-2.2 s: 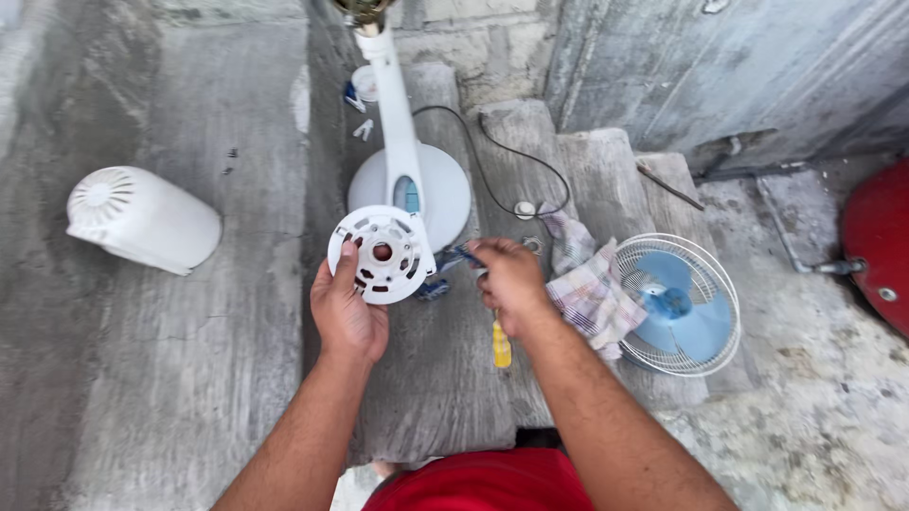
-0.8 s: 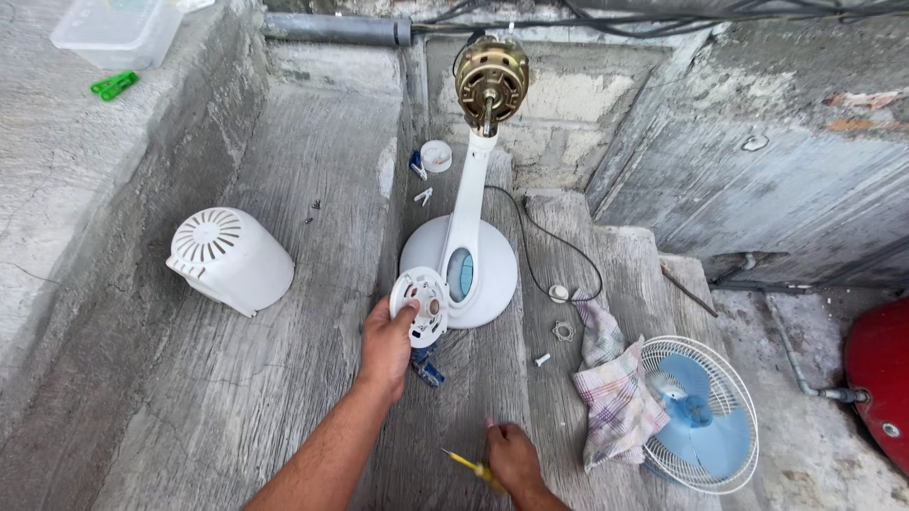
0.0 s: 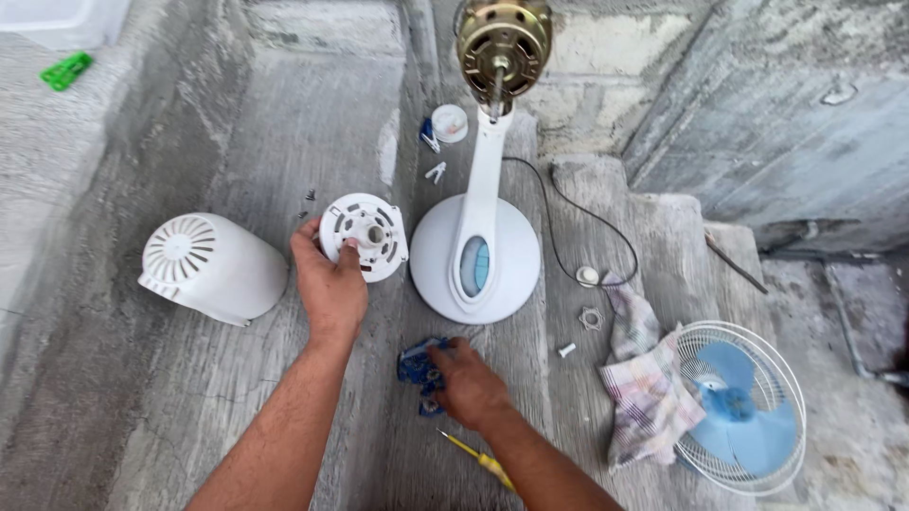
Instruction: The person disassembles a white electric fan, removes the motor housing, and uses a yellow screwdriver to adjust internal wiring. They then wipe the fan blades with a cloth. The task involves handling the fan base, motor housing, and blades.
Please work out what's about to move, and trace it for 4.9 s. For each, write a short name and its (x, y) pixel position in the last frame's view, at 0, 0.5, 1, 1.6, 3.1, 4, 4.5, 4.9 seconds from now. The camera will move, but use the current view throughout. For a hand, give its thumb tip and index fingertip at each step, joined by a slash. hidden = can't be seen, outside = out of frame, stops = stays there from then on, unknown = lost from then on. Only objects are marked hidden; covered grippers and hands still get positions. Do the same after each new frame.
white round slotted motor cover plate: (364, 237) (338, 224) (327, 228) (341, 259) stops
blue patterned cloth strip: (423, 369) (488, 259) (477, 210) (509, 261) (467, 359) (487, 162) (470, 161) (531, 169)
white fan stand with exposed motor: (484, 192) (484, 192) (487, 195) (495, 232) (482, 262) (488, 287) (481, 298) (476, 271)
left hand: (352, 245)/(327, 225) (374, 247)/(295, 226) (398, 262)/(336, 220) (484, 259)/(446, 193) (459, 341)/(469, 339) (525, 254)/(474, 140) (514, 239)/(477, 145) (531, 140)/(530, 113)
right hand: (439, 398)/(434, 351) (520, 240)/(513, 229) (469, 151)/(503, 143) (487, 243)/(481, 209) (489, 347)/(492, 334) (533, 109)/(542, 100) (509, 177)/(495, 145) (582, 128)/(583, 122)

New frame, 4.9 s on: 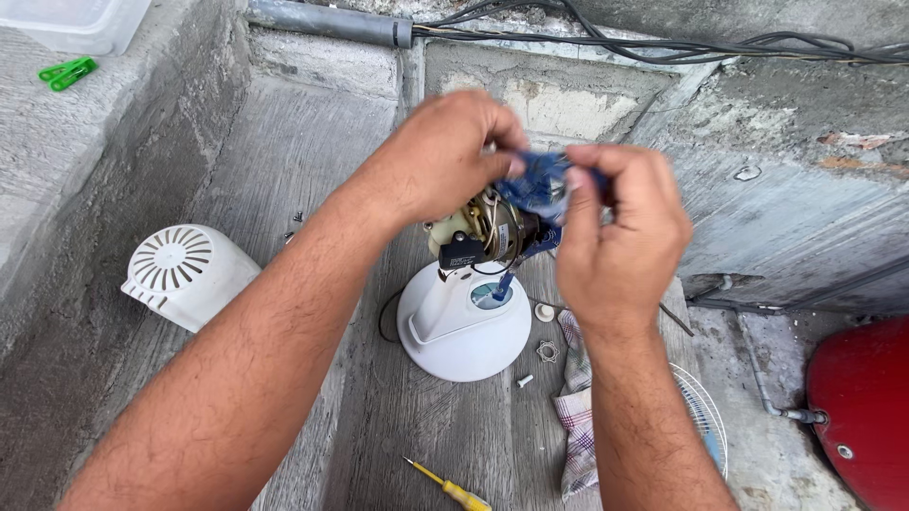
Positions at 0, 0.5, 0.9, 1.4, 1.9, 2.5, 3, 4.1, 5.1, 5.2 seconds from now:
blue patterned cloth strip: (543, 185) (570, 137) (514, 187) (501, 182) (511, 204) (510, 206) (660, 188) (545, 208) (596, 217) (579, 195)
white fan stand with exposed motor: (466, 277) (466, 277) (466, 277) (466, 277) (466, 277) (466, 277) (466, 277) (486, 262) (473, 252) (473, 252)
left hand: (526, 166)/(524, 143) (535, 89)/(527, 85) (486, 160)/(487, 156) (461, 144)/(465, 144) (468, 173)/(477, 168) (485, 155)/(498, 145) (617, 145)/(620, 126) (526, 218)/(514, 161) (548, 65)/(560, 79) (544, 87)/(557, 98)
right hand: (577, 157)/(578, 151) (619, 204)/(610, 244) (547, 266)/(556, 292) (527, 267)/(540, 283) (536, 281)/(544, 300) (501, 302)/(514, 315) (650, 283)/(623, 295) (538, 231)/(551, 208) (591, 209)/(594, 201) (590, 198)/(598, 183)

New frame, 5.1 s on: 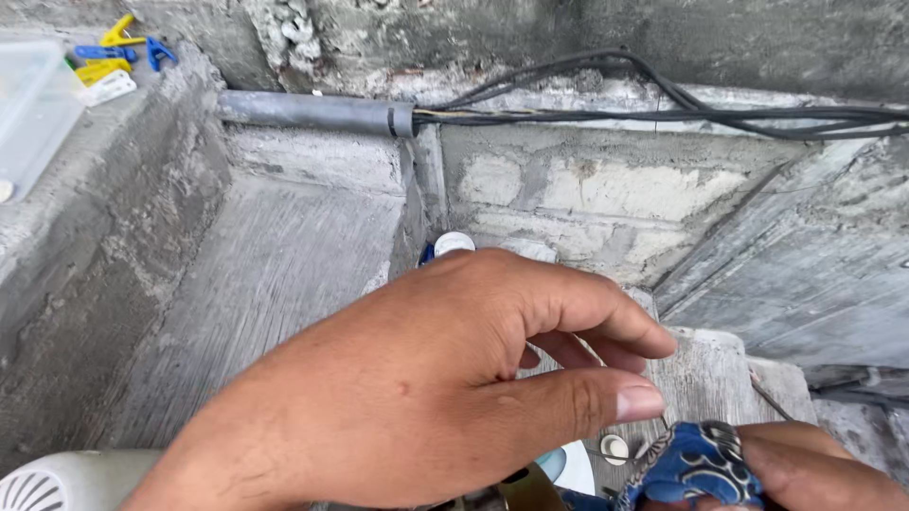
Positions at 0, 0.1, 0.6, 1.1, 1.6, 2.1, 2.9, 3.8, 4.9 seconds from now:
blue patterned cloth strip: (696, 466) (670, 457) outside outside outside outside outside outside outside
left hand: (634, 395)/(647, 359) (625, 441)/(643, 393) outside outside outside outside outside/(443, 510) (401, 476)/(410, 469) outside
right hand: (685, 451)/(686, 425) (693, 476)/(704, 438) outside outside outside outside outside outside outside

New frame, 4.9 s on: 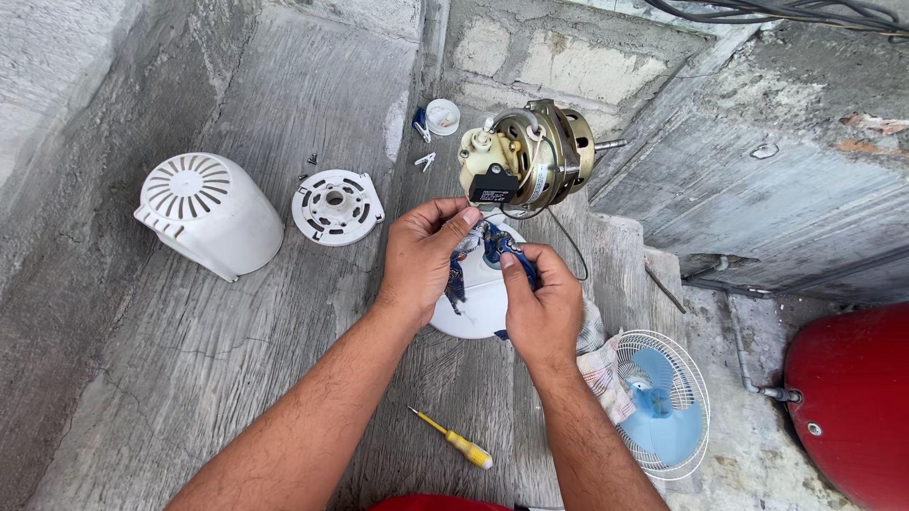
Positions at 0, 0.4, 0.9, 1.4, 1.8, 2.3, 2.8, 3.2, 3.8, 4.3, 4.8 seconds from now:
blue patterned cloth strip: (490, 253) (488, 273) (431, 257) (419, 284) (387, 333) (422, 308) (418, 309) (323, 421) outside (183, 408) (241, 413)
yellow screwdriver: (454, 439) (454, 439) (454, 439) (456, 439) (442, 414) (470, 321) (465, 329) (312, 430) (288, 420) (273, 414) (326, 390)
left hand: (472, 213)/(475, 206) (462, 284)/(467, 283) (403, 144)/(426, 159) (423, 268)/(430, 250) (417, 286)/(414, 271) (433, 277)/(439, 268) (426, 273)/(429, 274) (308, 387)/(317, 369) outside (121, 497)/(119, 475) (274, 403)/(281, 392)
right hand: (505, 258)/(508, 258) (501, 266)/(503, 263) (457, 295)/(462, 273) (452, 441)/(464, 419) (459, 425)/(457, 415) (480, 336)/(480, 317) (474, 342)/(475, 321) (339, 411)/(326, 383) outside (255, 351)/(250, 336) (292, 405)/(301, 394)

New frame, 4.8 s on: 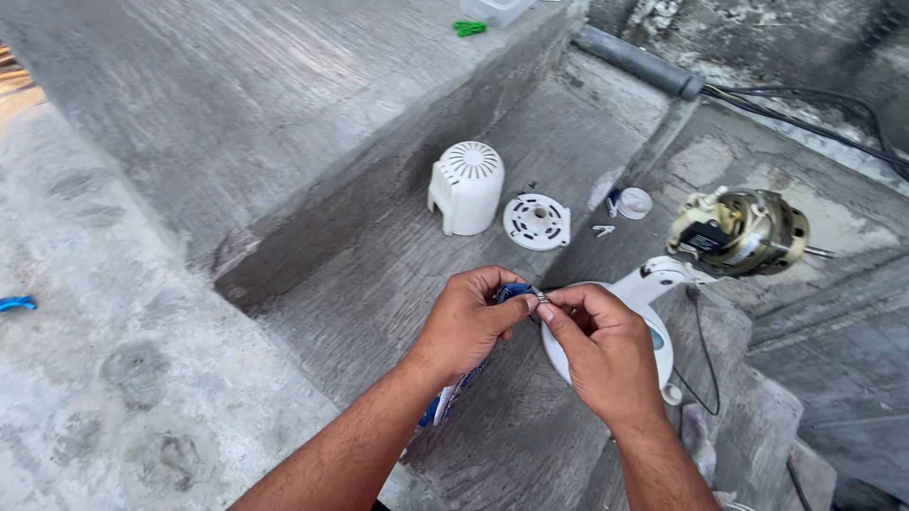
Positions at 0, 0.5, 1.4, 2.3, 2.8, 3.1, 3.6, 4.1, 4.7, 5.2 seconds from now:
blue patterned cloth strip: (508, 297) (597, 303) (624, 264) (676, 241) (685, 272) (695, 285) (698, 257) (683, 257) (680, 261) (676, 261)
yellow screwdriver: (557, 316) (637, 311) (614, 290) (838, 208) (776, 334) (773, 304) (774, 213) (772, 234) (764, 239) (737, 242)
white fan stand with exposed motor: (660, 274) (660, 274) (660, 274) (660, 274) (660, 274) (660, 274) (678, 262) (677, 272) stops
left hand: (533, 301)/(532, 300) (622, 294)/(625, 296) (667, 236)/(664, 247) (665, 243)/(675, 242) (685, 307)/(660, 303) (679, 325)/(663, 316) (692, 251)/(714, 189) (684, 231)/(712, 198) (696, 246)/(711, 204) (694, 247)/(707, 205)
right hand: (544, 307)/(546, 307) (625, 328)/(643, 315) (649, 260)/(663, 243) (734, 260)/(736, 247) (700, 284)/(720, 284) (712, 258)/(732, 254) (716, 213)/(729, 206) (714, 229)/(727, 220) (710, 229)/(723, 220) (703, 226)/(715, 218)

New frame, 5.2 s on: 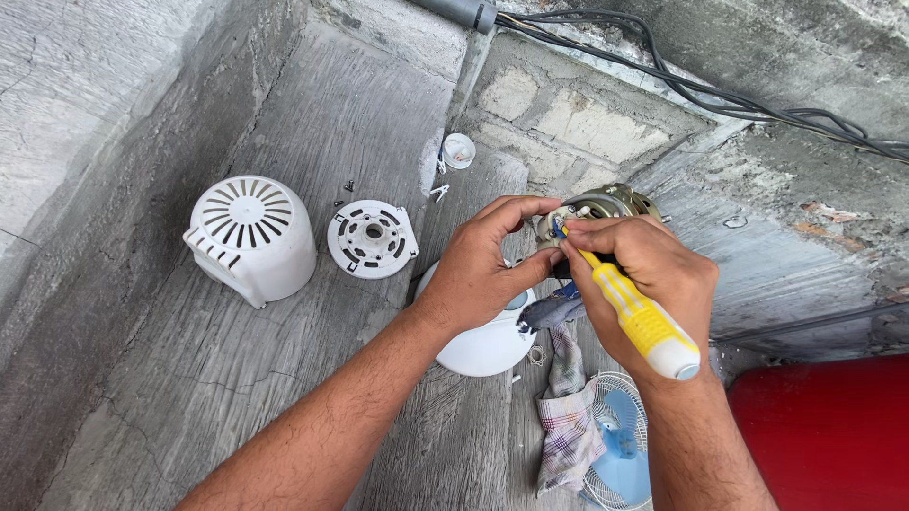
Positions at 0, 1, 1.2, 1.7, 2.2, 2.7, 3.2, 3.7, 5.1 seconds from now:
blue patterned cloth strip: (554, 307) (557, 315) (557, 310) (576, 306) (606, 308) (596, 335) (599, 333) (605, 329) outside
yellow screwdriver: (632, 305) (671, 270) (694, 280) (711, 253) (692, 232) (673, 297) (737, 296) (743, 275) outside
white fan stand with exposed motor: (533, 263) (531, 261) (532, 262) (534, 264) (546, 263) (545, 259) (544, 261) (548, 262) (601, 324)
left hand: (558, 261)/(558, 205) (559, 263)/(558, 208) (558, 265)/(558, 209) (559, 264)/(557, 210) (560, 265)/(559, 211) (562, 266)/(561, 210) (561, 265)/(560, 210) (558, 264)/(560, 210) (722, 507)/(736, 469)
right hand: (568, 250)/(582, 244) (571, 252)/(585, 242) (586, 248)/(601, 238) (598, 217)/(620, 215) (600, 232)/(614, 228) (605, 261)/(614, 246) (627, 267)/(640, 258) (626, 268)/(643, 262) (740, 483)/(731, 484)

